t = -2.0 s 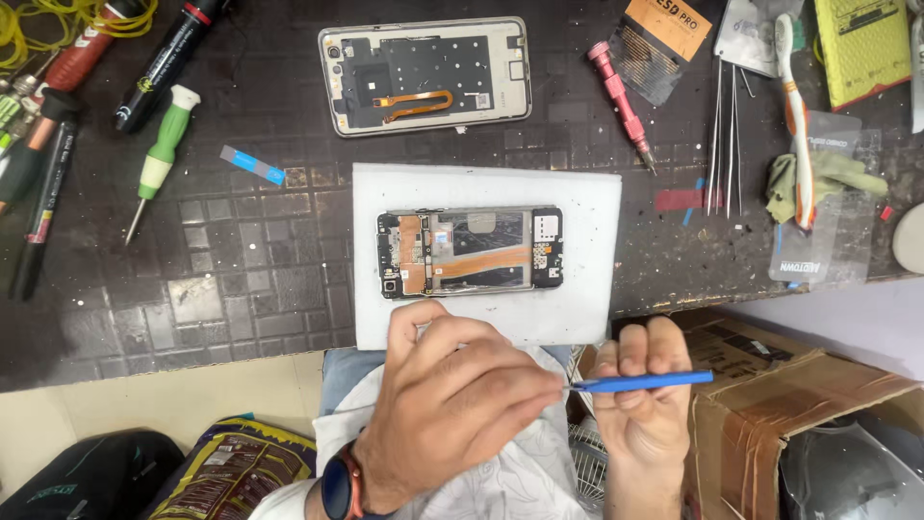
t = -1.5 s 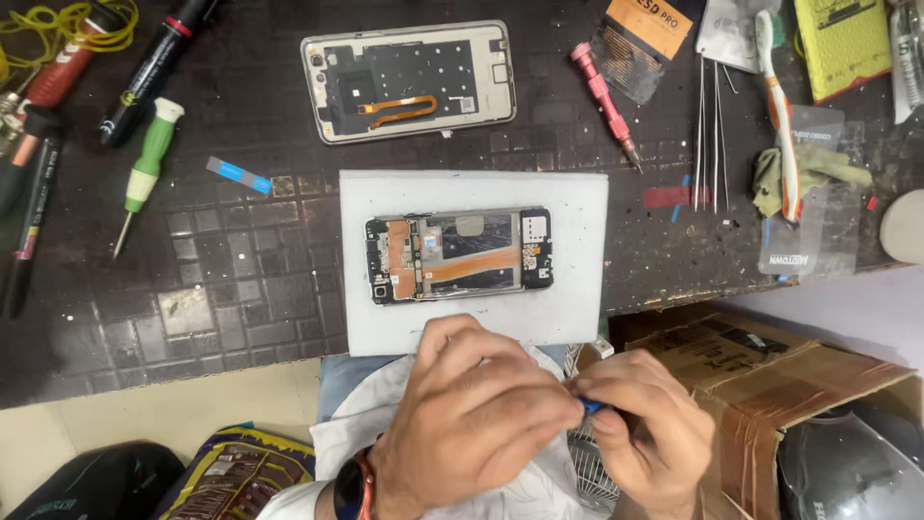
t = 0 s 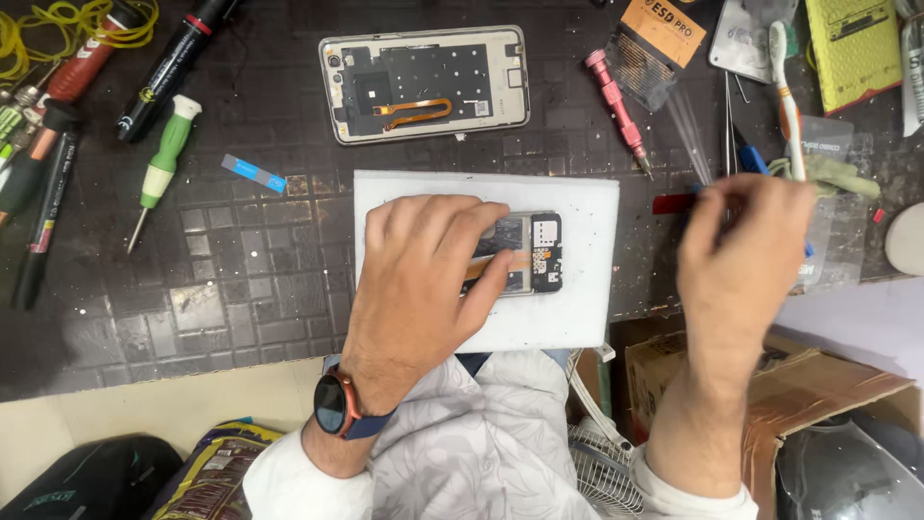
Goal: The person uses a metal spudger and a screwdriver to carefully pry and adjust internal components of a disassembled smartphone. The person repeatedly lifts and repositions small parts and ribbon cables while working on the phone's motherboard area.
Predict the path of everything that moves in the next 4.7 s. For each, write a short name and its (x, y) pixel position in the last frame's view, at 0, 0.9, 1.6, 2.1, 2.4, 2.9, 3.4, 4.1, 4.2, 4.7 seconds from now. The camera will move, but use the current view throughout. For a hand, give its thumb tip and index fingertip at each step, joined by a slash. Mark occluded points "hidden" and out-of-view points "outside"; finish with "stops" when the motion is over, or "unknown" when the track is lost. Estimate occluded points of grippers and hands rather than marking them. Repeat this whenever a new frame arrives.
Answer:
metal tweezers: (693, 147) (709, 180) (764, 214) (692, 301) (682, 319) (633, 334) (633, 337) (609, 354) (594, 364) (573, 371)
metal tweezers: (729, 133) (696, 130) (697, 141) stops
left hand: (512, 263)/(498, 212) (507, 264)/(493, 214) (509, 264)/(496, 214) (510, 264)/(497, 214) (510, 264)/(497, 214) (510, 264)/(498, 214) (509, 265)/(497, 212) (523, 320)/(506, 210) (525, 308)/(507, 209) (531, 314)/(497, 205)
right hand: (724, 200)/(728, 202) (712, 191)/(728, 186) (747, 266)/(761, 279) (664, 311)/(656, 297) (625, 317)/(643, 312) (596, 313)/(639, 317) (592, 315)/(629, 319) (576, 316)/(605, 327) (568, 327)/(598, 342) (557, 333)/(592, 361)

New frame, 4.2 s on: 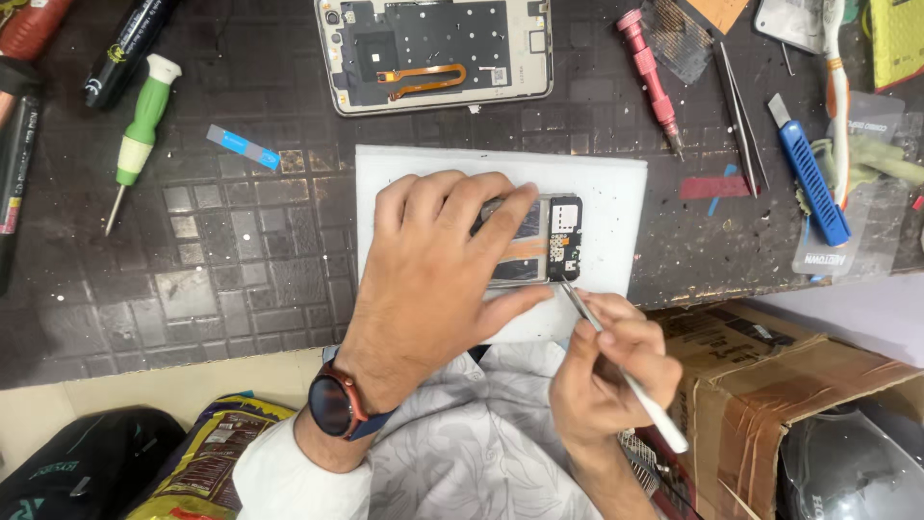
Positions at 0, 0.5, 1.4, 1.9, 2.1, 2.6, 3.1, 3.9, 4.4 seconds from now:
disassembled smartphone body: (485, 240) (482, 244) (491, 242) (504, 268) (501, 267) (489, 253) (490, 253) (492, 248) (487, 235)
metal tweezers: (625, 367) (605, 370) (705, 345) (700, 336) (709, 345) (727, 264) (726, 269) (653, 105) (718, 212)
left hand: (543, 300)/(528, 192) (548, 305)/(516, 188) (556, 301)/(545, 195) (549, 262)/(560, 237) (550, 261)/(558, 230) (549, 290)/(542, 198) (544, 278)/(539, 200) (554, 277)/(545, 195) (551, 277)/(539, 183)
right hand: (587, 319)/(618, 337) (575, 325)/(612, 356) (672, 317)/(683, 321) (669, 315)/(676, 311) (678, 327)/(678, 310) (639, 232)/(637, 229) (625, 233)/(630, 229) (616, 177)/(605, 180) (677, 217)/(678, 205)

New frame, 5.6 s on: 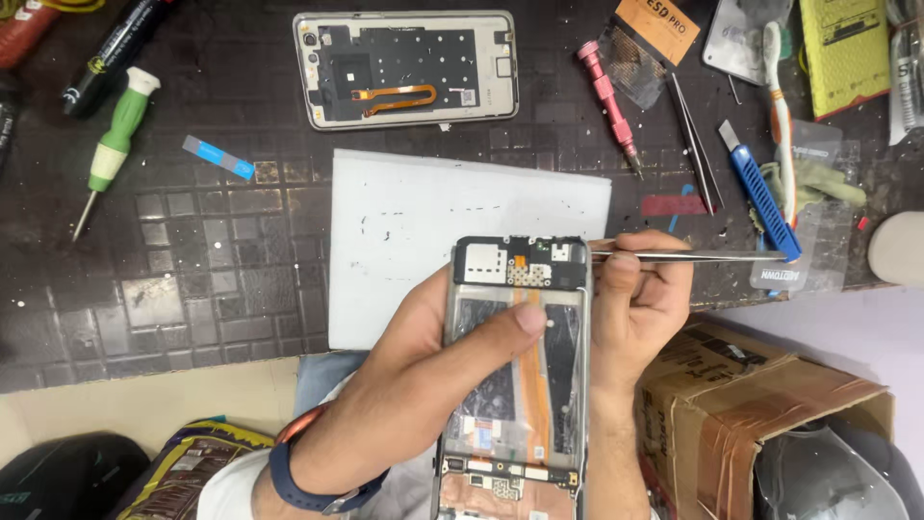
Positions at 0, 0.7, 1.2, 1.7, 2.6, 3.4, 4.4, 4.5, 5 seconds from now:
disassembled smartphone body: (515, 390) (512, 372) (462, 256) (478, 240) (475, 244) (479, 245) (486, 253) (487, 250) (480, 245)
metal tweezers: (690, 256) (687, 257) (687, 293) (636, 318) (572, 347) (573, 354) (583, 356) (584, 356) (591, 351)
white foam pad: (466, 253) (466, 253) (466, 253) (466, 253) (466, 253) (466, 253) (490, 259) stops
left hand: (526, 314)/(548, 284) (536, 312)/(540, 280) (502, 245)/(480, 189) (526, 291)/(507, 167) (519, 292)/(500, 171) (519, 292)/(501, 171) (520, 300)/(510, 191) (519, 297)/(510, 191) (519, 289)/(509, 170)
right hand: (622, 257)/(630, 244) (631, 258)/(631, 246) (627, 268)/(646, 264) (579, 271)/(611, 280) (535, 280)/(554, 300) (541, 268)/(569, 313) (559, 283)/(585, 340) (560, 283)/(584, 340) (548, 263)/(588, 317)

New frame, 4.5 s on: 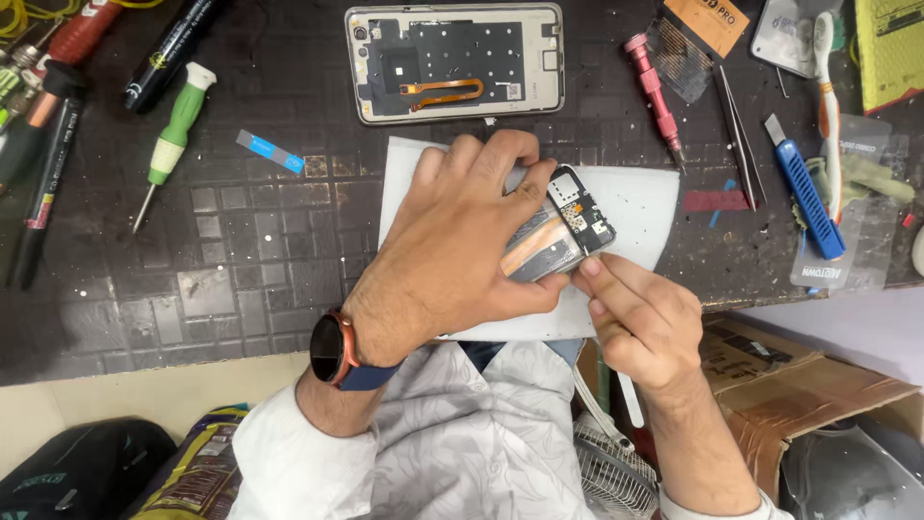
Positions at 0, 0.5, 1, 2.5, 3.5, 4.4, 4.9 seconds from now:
metal tweezers: (616, 344) (627, 338) (723, 293) (791, 245) (747, 272) (658, 265) (649, 241)
left hand: (553, 284)/(544, 179) (553, 276)/(545, 158) (557, 281)/(553, 158) (557, 295)/(560, 168) (545, 286)/(597, 186) (536, 287)/(583, 188) (534, 287)/(584, 185)
right hand: (592, 272)/(617, 328) (580, 252)/(622, 305) (659, 220)/(699, 246) (739, 209)/(750, 211) (670, 270)/(664, 261) (609, 289)/(621, 274) (605, 282)/(610, 278)

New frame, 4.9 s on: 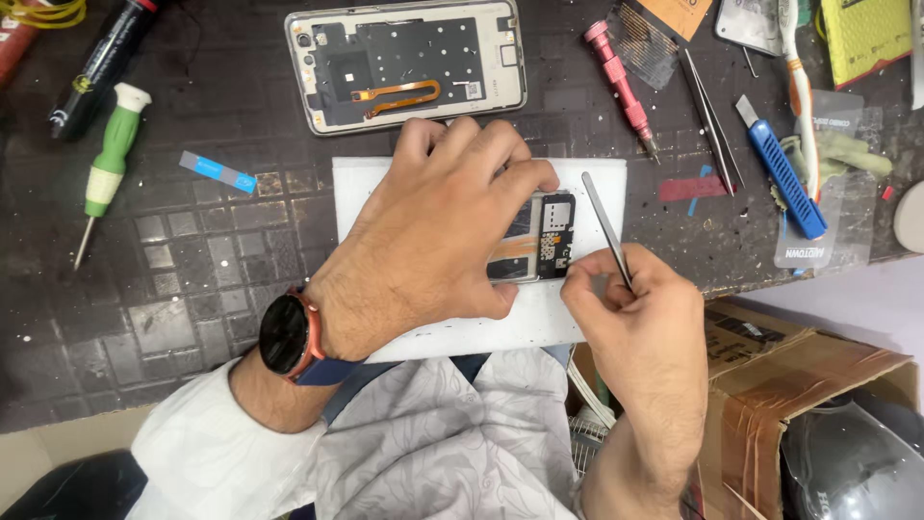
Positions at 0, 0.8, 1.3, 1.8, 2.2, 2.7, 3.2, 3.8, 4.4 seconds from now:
metal tweezers: (611, 238) (579, 257) (580, 278) (634, 262) (716, 178) stops
pink precision screwdriver: (622, 91) (622, 91) (622, 91) (622, 91) (622, 91) (624, 89) (736, 212) (664, 280) (648, 292)
right hand: (575, 282)/(581, 276) (567, 274)/(586, 279) (568, 284)/(589, 283) (615, 281)/(631, 279) (714, 209)/(721, 200) (618, 106)/(640, 82) (723, 220)/(767, 199) (651, 270)/(757, 274) (621, 278)/(669, 267)

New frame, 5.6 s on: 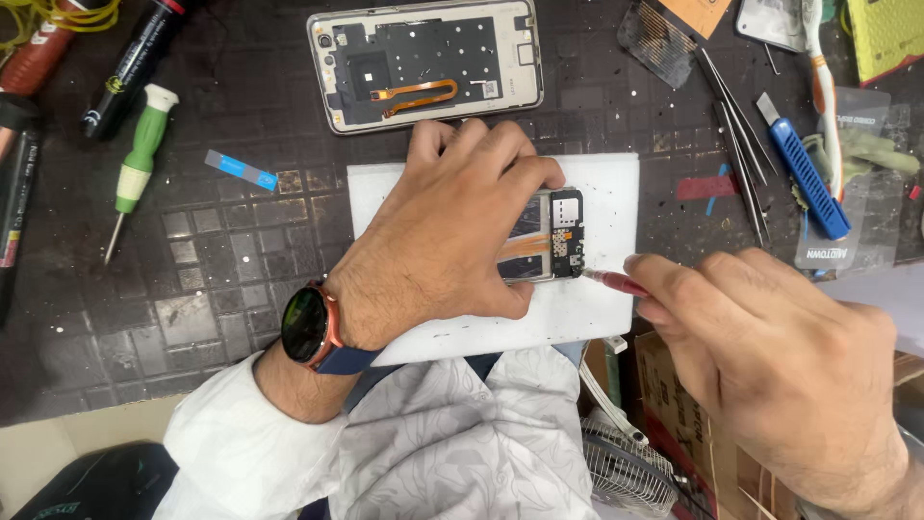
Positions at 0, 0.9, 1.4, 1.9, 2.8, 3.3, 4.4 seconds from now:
disassembled smartphone body: (489, 238) (492, 252) (478, 262) (491, 256) (489, 248) stops
pink precision screwdriver: (635, 286) (647, 309) (664, 310) (664, 317) (668, 302) (669, 308) (725, 256)
white foam pad: (492, 256) (488, 256) (482, 255) (493, 251) (492, 237) stops
left hand: (517, 299)/(546, 183) (526, 293)/(536, 189) (531, 353)/(550, 188) (530, 333)/(552, 202) (536, 330)/(553, 192) (535, 327)/(554, 189) (595, 258)/(579, 233)
right hand: (643, 311)/(636, 266) (669, 336)/(675, 306) (640, 321)/(670, 283) (646, 335)/(672, 300) (654, 322)/(675, 277) (643, 335)/(668, 275) (745, 262)/(794, 258)

